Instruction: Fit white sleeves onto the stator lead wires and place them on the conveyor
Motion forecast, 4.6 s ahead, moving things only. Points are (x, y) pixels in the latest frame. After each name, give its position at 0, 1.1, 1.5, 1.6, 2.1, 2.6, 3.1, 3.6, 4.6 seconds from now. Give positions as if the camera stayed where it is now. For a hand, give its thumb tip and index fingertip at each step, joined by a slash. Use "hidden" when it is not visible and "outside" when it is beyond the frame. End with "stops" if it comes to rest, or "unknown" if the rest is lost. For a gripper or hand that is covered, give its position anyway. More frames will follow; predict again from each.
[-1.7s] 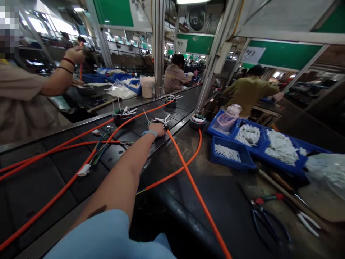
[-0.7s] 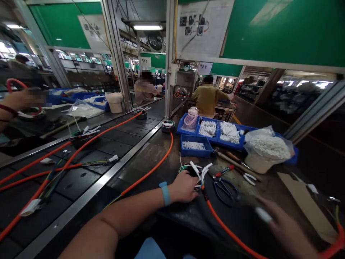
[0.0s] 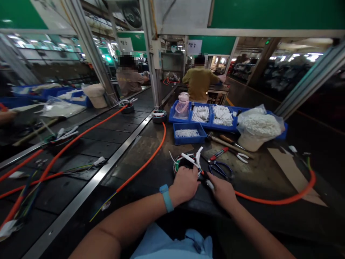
white zip tie: hidden hidden hidden hidden (208, 196) (208, 199) (206, 198) (207, 199) (202, 181)
left hand: (200, 183)/(196, 170) (201, 183)/(198, 170) (203, 183)/(198, 170) (203, 186)/(199, 170) (185, 184)/(191, 168) (190, 185)/(191, 171) (195, 188)/(192, 179) (194, 187)/(190, 180) (201, 179)/(203, 178)
right hand: (211, 184)/(204, 175) (263, 133)/(260, 130) unknown

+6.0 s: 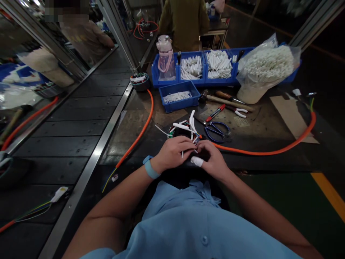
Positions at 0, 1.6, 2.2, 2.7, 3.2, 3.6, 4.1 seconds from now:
stator with orange cable: (183, 135) (182, 135) (183, 136) (184, 138) (178, 138) (174, 140) (175, 143)
white zip tie: (195, 150) (190, 140) (191, 134) (185, 124) (178, 115) (167, 116) (164, 120)
left hand: (193, 150)/(198, 149) (189, 147)/(188, 146) (178, 149)/(180, 134) (191, 156)/(185, 148) (181, 155)/(187, 137) (152, 145)/(162, 130) (176, 158)/(177, 141)
right hand: (194, 155)/(197, 153) (190, 143)/(193, 144) (209, 144)/(207, 130) unknown

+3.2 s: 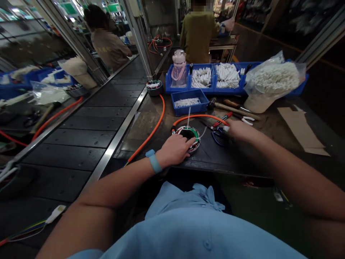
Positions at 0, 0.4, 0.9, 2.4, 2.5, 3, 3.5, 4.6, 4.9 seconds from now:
white zip tie: (189, 117) (179, 117) (175, 121) stops
left hand: (188, 154)/(195, 138) (164, 141)/(174, 129) (184, 157)/(186, 141) (184, 151)/(184, 145) (185, 151)/(187, 145) (183, 152)/(185, 140) (184, 152)/(186, 139) (193, 157)/(188, 144) (193, 156)/(185, 151)

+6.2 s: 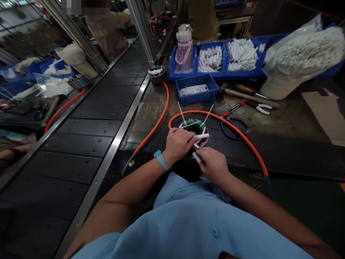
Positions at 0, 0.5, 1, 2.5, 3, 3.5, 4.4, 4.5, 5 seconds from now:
stator with orange cable: (194, 135) (193, 135) (194, 134) (191, 129) (191, 128) (192, 126) (194, 135) stops
white insulating sleeve: hidden hidden hidden hidden (255, 45) (253, 44) (213, 141) (213, 140) (205, 144)
left hand: (198, 138)/(194, 137) (198, 145)/(192, 142) (194, 147)/(195, 143) (195, 142)/(198, 133) unknown
right hand: (201, 156)/(195, 154) (204, 140)/(199, 140) (201, 144)/(199, 142) (254, 59)/(252, 56) (254, 51)/(253, 52) (247, 56)/(245, 50) (221, 140)/(216, 138) (217, 137)/(215, 138) (209, 146)/(203, 144)

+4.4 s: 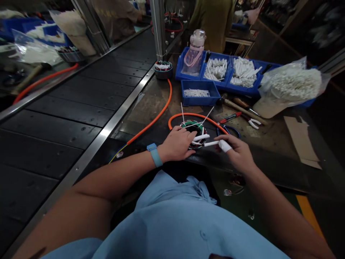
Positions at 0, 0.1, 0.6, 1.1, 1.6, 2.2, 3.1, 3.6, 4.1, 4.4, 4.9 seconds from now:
white insulating sleeve: (211, 143) (211, 142) (204, 145) (199, 149) (197, 147) (196, 146) (198, 139) (191, 142) (193, 145) stops
left hand: (194, 152)/(197, 134) (194, 152)/(197, 134) (196, 150)/(196, 133) (195, 150)/(196, 132) (193, 150)/(202, 135) (194, 150)/(199, 134) (200, 143)/(195, 141) (191, 147)/(189, 145) (191, 148)/(193, 143) (193, 153)/(198, 138) (195, 150)/(193, 143)
right hand: (219, 143)/(215, 141) (217, 139)/(214, 140) (207, 146)/(202, 145) (209, 156)/(199, 150) (202, 160)/(194, 150) (203, 152)/(196, 147) (209, 141)/(199, 135) (201, 142)/(198, 145) (219, 140)/(214, 134) (212, 145)/(205, 143) (204, 137)/(200, 136)

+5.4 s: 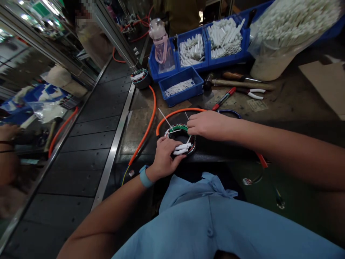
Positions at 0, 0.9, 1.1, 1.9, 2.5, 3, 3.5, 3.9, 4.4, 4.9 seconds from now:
white insulating sleeve: (181, 151) (181, 151) (182, 151) (185, 150) (188, 146) (188, 146) (189, 146) (189, 146) (190, 146) hidden
white zip tie: hidden hidden hidden hidden hidden hidden hidden (201, 169) (198, 168) (191, 153)
left hand: (186, 154)/(183, 148) (186, 155)/(184, 146) (186, 156)/(184, 145) (185, 154)/(187, 139) (183, 150)/(188, 141) (184, 151)/(189, 141) (187, 152)/(190, 142) (186, 152)/(189, 140) (186, 152)/(189, 141) (185, 153)/(192, 146)
right hand: (192, 134)/(195, 136) (201, 139)/(190, 138) (200, 142)/(189, 141) (192, 152)/(188, 147) (292, 41)/(297, 28) unknown

